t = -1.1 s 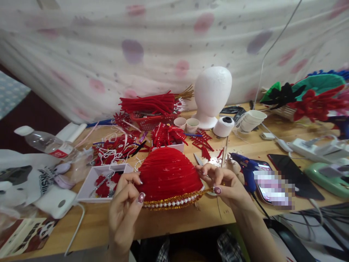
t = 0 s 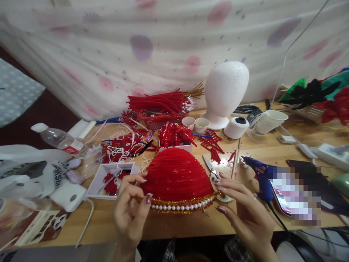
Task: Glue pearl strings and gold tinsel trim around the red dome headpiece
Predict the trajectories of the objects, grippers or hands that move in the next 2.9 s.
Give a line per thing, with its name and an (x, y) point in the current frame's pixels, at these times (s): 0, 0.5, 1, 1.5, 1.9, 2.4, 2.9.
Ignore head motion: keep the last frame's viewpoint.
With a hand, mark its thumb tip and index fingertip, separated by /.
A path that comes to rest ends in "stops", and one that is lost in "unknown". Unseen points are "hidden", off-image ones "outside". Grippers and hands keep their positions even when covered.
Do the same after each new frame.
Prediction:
red dome headpiece: (178, 179) (177, 179) (178, 176) (178, 175) (176, 174) (177, 172) (173, 171)
gold tinsel strip: (181, 202) (180, 201) (183, 195) (182, 194) (180, 193) (178, 188) (174, 173)
left hand: (146, 191)/(145, 203) (144, 196)/(148, 198) (155, 201)/(155, 197) (156, 200)/(154, 194) (155, 196)/(154, 193) (157, 196)/(152, 186) (158, 183)/(155, 164)
right hand: (219, 202)/(219, 191) (213, 202)/(210, 199) (212, 195)/(208, 194) (211, 195)/(209, 192) (209, 195)/(207, 195) (209, 199)/(210, 193) (198, 175)/(198, 146)

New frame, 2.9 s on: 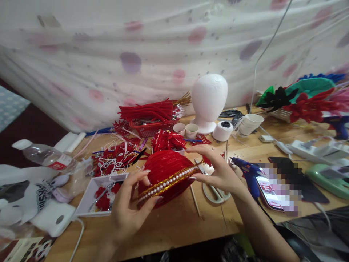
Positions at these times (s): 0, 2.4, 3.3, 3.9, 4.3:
red dome headpiece: (166, 177) (170, 185) (171, 189) (171, 183) (170, 177)
gold tinsel strip: (167, 179) (170, 199) (172, 195) stops
left hand: (152, 191)/(148, 172) (99, 188)/(107, 187) (203, 169)/(207, 169) (193, 152)/(186, 146) (180, 146)/(179, 141)
right hand: (189, 179)/(187, 151) (191, 212)/(191, 161) (271, 161)/(214, 144) (190, 184)/(181, 150) (186, 174)/(179, 147)

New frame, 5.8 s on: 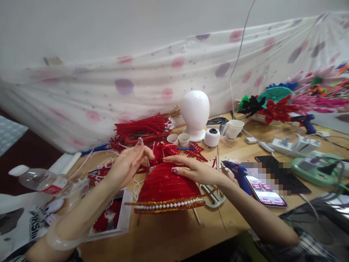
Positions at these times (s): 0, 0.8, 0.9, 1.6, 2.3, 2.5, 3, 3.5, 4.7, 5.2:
red dome headpiece: (168, 187) (169, 190) (170, 190) (169, 192) (170, 202) (169, 197) (171, 187) (168, 192) (177, 193) (178, 191)
gold tinsel strip: (168, 202) (168, 202) (168, 202) (168, 202) (168, 202) (171, 203) (171, 175) (169, 197) (178, 199) (176, 178)
left hand: (151, 147)/(150, 160) (167, 188)/(172, 162) (167, 187)/(172, 163) (166, 188)/(169, 165) (167, 193)/(170, 172) (170, 194)/(173, 173) (116, 248)/(111, 246) (148, 210)/(148, 213) (151, 241)/(146, 228) unknown
right hand: (173, 172)/(162, 162) (209, 127)/(208, 136) (238, 108)/(240, 132) (216, 160)/(213, 139) (208, 213)/(209, 201) (199, 204)/(201, 201) (201, 194)/(197, 199) (206, 202)/(197, 203) (208, 200)/(200, 196) (205, 197)/(199, 192)

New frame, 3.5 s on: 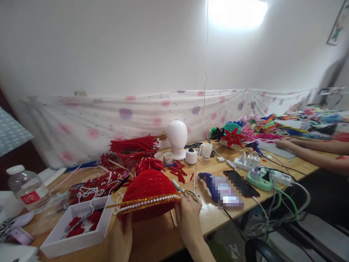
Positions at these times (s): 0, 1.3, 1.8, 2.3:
red dome headpiece: (149, 193) (157, 193) stops
gold tinsel strip: (149, 198) (157, 197) (157, 179) (155, 180)
left hand: (129, 212)/(127, 218) (128, 238)/(124, 232) unknown
right hand: (180, 201)/(173, 203) (182, 199)/(176, 198) (179, 196)/(176, 196) (177, 195)/(175, 198)

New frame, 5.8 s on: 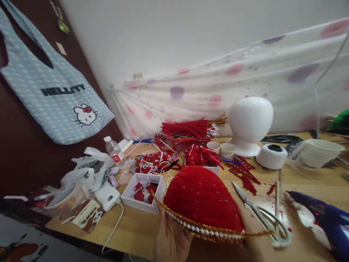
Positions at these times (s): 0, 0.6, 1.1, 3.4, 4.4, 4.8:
red dome headpiece: (201, 204) (199, 200) (196, 199) (204, 215) (200, 212) (202, 209)
gold tinsel strip: (203, 226) (202, 224) (198, 222) (204, 250) (199, 247) (202, 239)
wooden stick: (232, 234) (232, 234) (232, 234) hidden (227, 261) (232, 246)
left hand: (161, 208)/(167, 196) (185, 222)/(184, 205) (175, 220)/(171, 202) (203, 258)/(193, 223) (182, 242)/(169, 211) (185, 231)/(176, 224)

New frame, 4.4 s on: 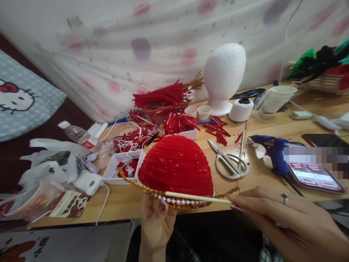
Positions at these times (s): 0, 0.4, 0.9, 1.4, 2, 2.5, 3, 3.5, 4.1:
red dome headpiece: (176, 170) (173, 168) (175, 163) (176, 163) (175, 167) stops
gold tinsel strip: (176, 197) (173, 192) (174, 184) (174, 186) (174, 189) (176, 188) (177, 188) (179, 188) (176, 190)
wooden stick: (201, 199) (205, 187) (194, 187) (199, 187) (194, 186) (199, 183) (193, 189) (203, 181) (192, 190)
left hand: (159, 199)/(146, 178) (156, 191)/(147, 188) (152, 184)/(137, 178) (155, 186)/(146, 179) (179, 196)/(169, 174) (182, 193)/(174, 176) (187, 192)/(173, 172) (186, 193)/(175, 172) (182, 193)/(174, 176)
right hand: (243, 201)/(228, 201) (249, 194)/(238, 195) (235, 189)/(225, 193) (244, 190)/(230, 190) (245, 189)/(228, 191) (249, 191)/(231, 191) (244, 196)/(224, 192) (253, 196)/(226, 184) (231, 192)/(227, 201)

